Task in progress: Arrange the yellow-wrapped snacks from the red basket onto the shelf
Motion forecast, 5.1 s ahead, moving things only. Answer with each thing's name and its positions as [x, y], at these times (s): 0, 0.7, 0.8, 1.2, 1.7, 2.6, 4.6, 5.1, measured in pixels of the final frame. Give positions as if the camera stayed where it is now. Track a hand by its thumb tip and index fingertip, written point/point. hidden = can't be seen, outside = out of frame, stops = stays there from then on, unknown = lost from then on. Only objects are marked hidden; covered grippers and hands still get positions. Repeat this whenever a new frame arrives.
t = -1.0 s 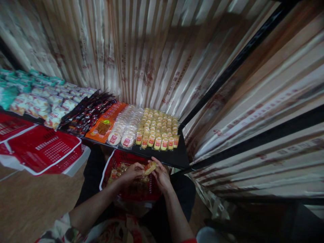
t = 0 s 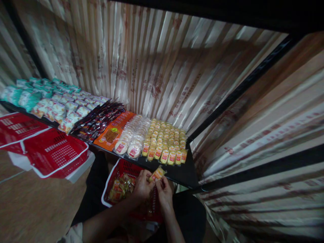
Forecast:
yellow-wrapped snack with red label: [157, 175] [159, 168] [158, 166] [157, 159] stops
left hand: [153, 181]/[152, 178] [152, 176]/[156, 172] [152, 173]/[156, 169] [151, 166]/[155, 163] [151, 165]/[154, 160] [152, 167]/[156, 162] unknown
right hand: [156, 179]/[157, 174] [161, 172]/[163, 167] [160, 169]/[162, 164] [159, 163]/[160, 158] [159, 163]/[161, 159] [160, 166]/[156, 162] unknown

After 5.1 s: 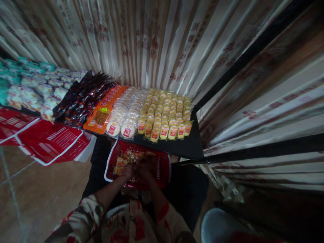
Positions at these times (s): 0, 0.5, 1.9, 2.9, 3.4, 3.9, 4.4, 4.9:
yellow-wrapped snack with red label: hidden hidden [152, 168] [165, 172] [168, 165] [173, 164] [180, 153] [182, 146]
left hand: [134, 171]/[136, 168] [134, 168]/[139, 162] [145, 171]/[151, 167] [156, 172]/[161, 166] [160, 169]/[162, 163] [172, 170]/[169, 167] [180, 160]/[176, 158] [174, 152]/[176, 147]

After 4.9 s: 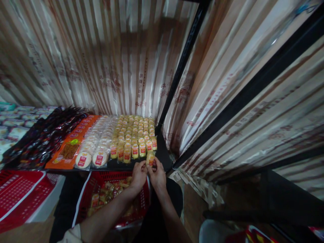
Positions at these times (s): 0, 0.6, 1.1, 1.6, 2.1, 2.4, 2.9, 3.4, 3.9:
yellow-wrapped snack with red label: [150, 159] [153, 152] [158, 149] [157, 147] [155, 148] stops
left hand: [146, 167]/[147, 162] [146, 162]/[148, 154] [150, 162]/[153, 153] [150, 163]/[150, 153] [149, 163]/[149, 153] [149, 163]/[149, 153] stops
right hand: [149, 165]/[152, 157] [151, 155]/[155, 148] [156, 152]/[161, 146] [156, 149]/[160, 143] [155, 150]/[157, 145] [155, 150]/[157, 144] [154, 151]/[156, 145] [154, 150]/[156, 145] [155, 151]/[158, 146]

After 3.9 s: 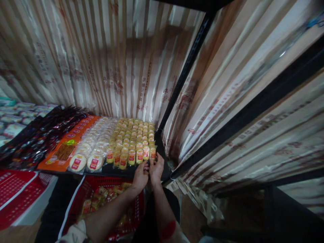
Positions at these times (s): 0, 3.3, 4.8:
yellow-wrapped snack with red label: hidden [119, 195] [162, 139]
left hand: [145, 172]/[148, 161] [117, 185]/[120, 180] [160, 140]/[162, 136]
right hand: [152, 158]/[157, 152] [115, 198]/[114, 193] [164, 143]/[165, 138]

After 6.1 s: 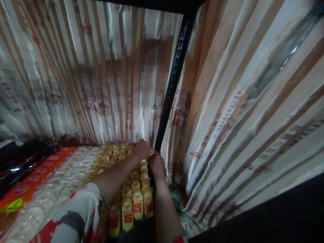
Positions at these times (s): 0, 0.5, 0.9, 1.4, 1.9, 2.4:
right hand: [153, 155]/[151, 151] [153, 156]/[151, 155] [153, 157]/[151, 156] [152, 156]/[150, 153] [154, 157]/[152, 153] [152, 160]/[149, 158]

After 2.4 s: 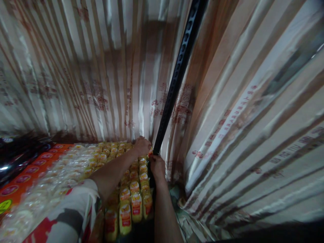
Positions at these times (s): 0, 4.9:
left hand: [149, 147]/[149, 150] outside

